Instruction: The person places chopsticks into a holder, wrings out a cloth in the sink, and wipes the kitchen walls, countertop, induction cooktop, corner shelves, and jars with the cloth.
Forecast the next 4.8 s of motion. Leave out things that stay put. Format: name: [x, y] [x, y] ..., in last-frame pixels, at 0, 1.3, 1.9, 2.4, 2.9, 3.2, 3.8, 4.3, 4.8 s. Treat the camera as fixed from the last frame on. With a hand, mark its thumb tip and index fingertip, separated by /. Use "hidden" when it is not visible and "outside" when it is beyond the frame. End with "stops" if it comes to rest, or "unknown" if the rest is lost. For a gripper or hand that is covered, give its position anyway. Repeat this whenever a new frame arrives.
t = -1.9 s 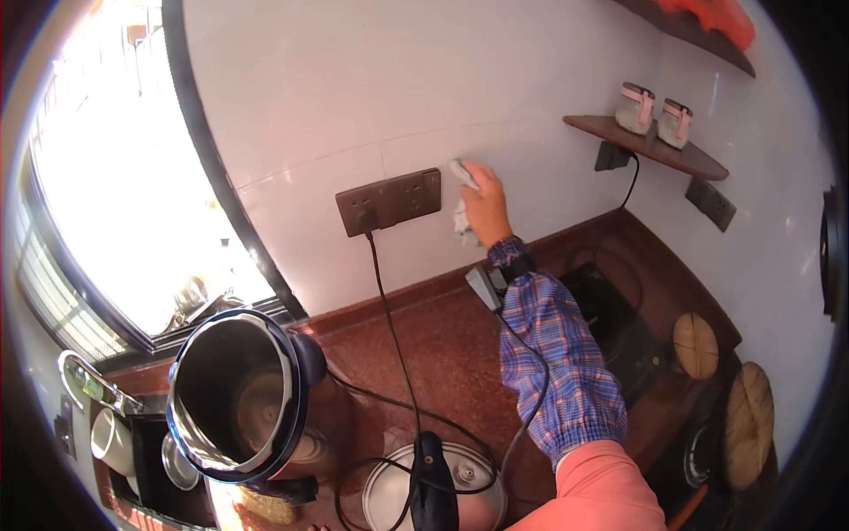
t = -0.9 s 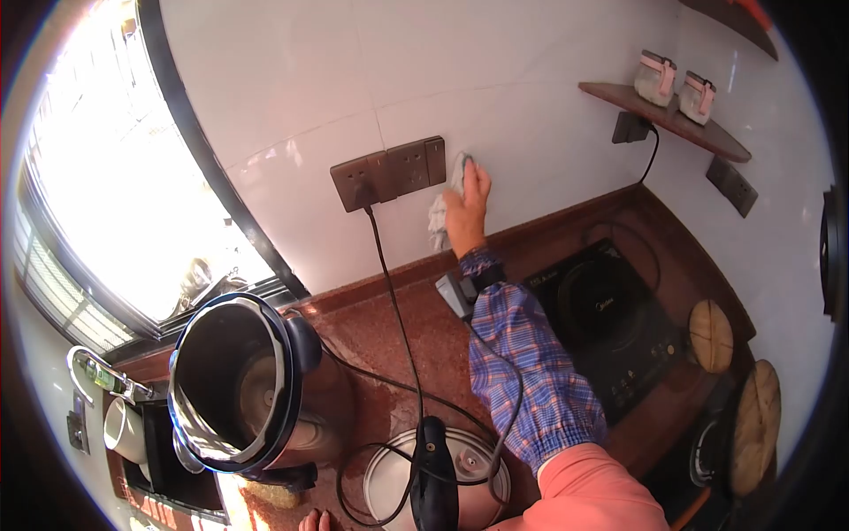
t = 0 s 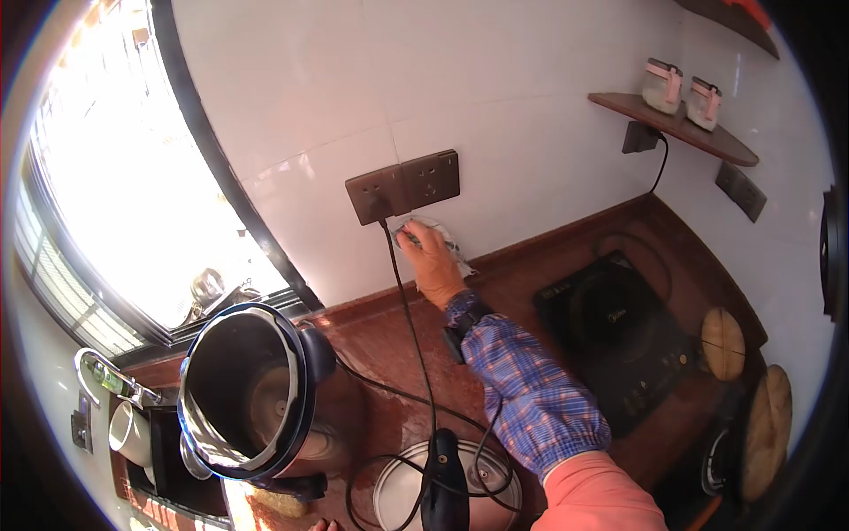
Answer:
white cleaning cloth: [444, 242] [429, 261] [466, 268] [477, 266] [473, 254] stops
right hand: [415, 251]/[404, 232] [440, 255]/[436, 235] [471, 252]/[476, 240] [492, 244]/[502, 231] [481, 224]/[489, 226] [479, 224]/[486, 226] [482, 223]/[488, 225] stops

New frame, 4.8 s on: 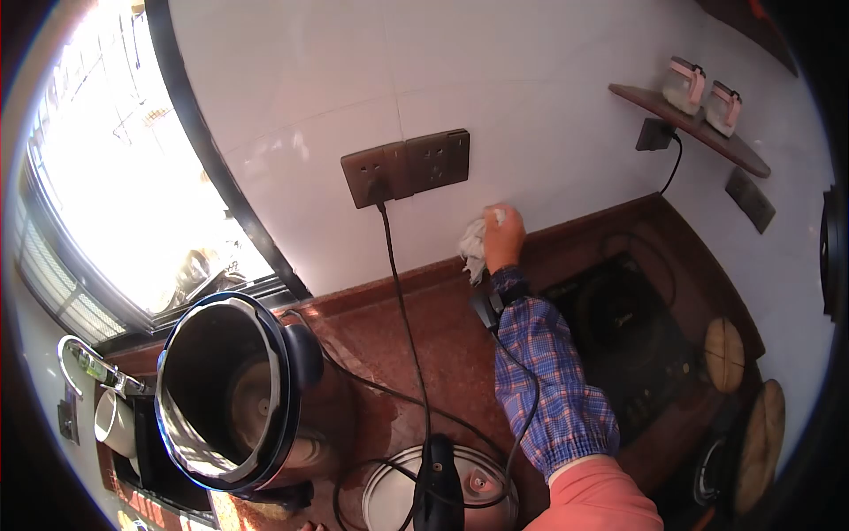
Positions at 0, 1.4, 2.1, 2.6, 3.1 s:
white cleaning cloth: [474, 244] [471, 237] [443, 252] [352, 276] [324, 281]
right hand: [489, 210]/[497, 210] [490, 210]/[498, 209] [442, 250]/[443, 222] [334, 297]/[328, 298] [316, 299]/[306, 299]

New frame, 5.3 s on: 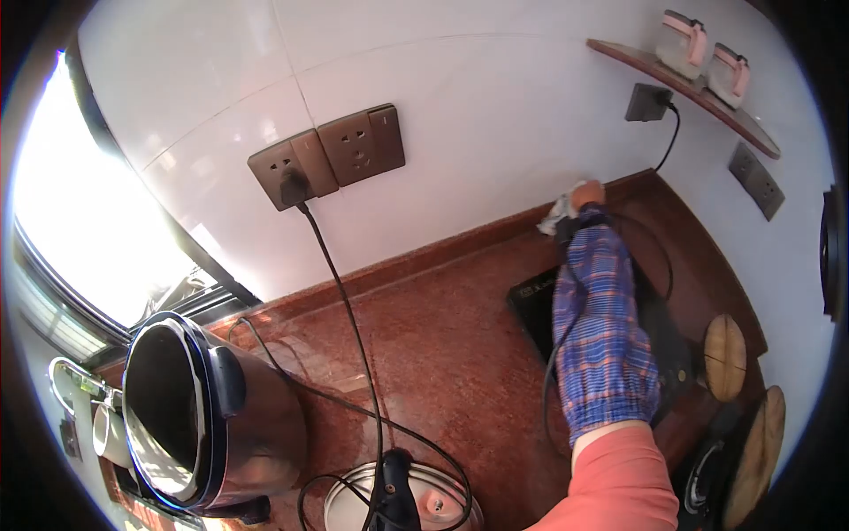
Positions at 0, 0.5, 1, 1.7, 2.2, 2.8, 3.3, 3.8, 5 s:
white cleaning cloth: hidden [524, 224] [431, 303] [491, 436] [418, 372] [335, 433] [476, 309] [551, 464] [485, 347]
black induction cooktop: [610, 325] [610, 325] [610, 325] [610, 325] [610, 325] [610, 325] [610, 325] [610, 325] [604, 359]

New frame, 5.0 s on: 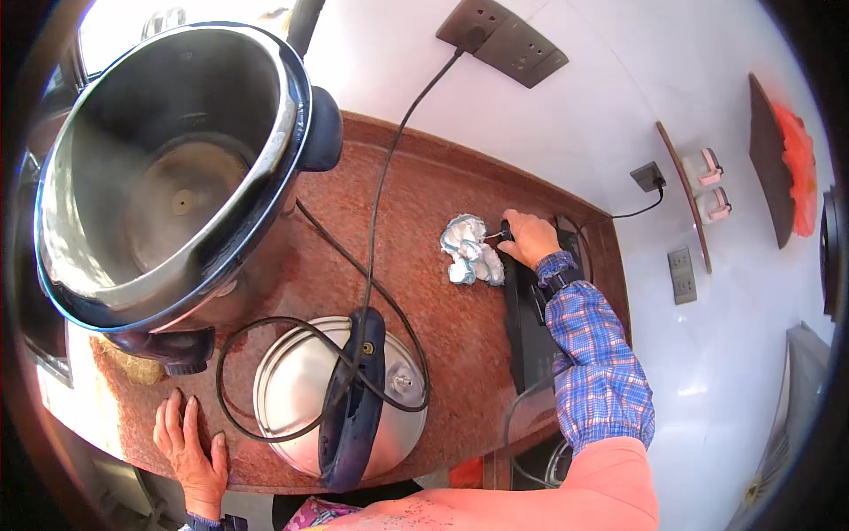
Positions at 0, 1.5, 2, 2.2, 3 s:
white cleaning cloth: [470, 251] [432, 222] [470, 340] [482, 399] [565, 379]
left hand: [214, 441]/[187, 403] [222, 439]/[195, 405] [231, 441]/[203, 407] [237, 444]/[209, 410] [233, 447]/[203, 412]
right hand: [503, 246]/[512, 222] [410, 225]/[419, 193] [444, 355]/[459, 323] [469, 407]/[480, 381] [575, 387]/[582, 374]

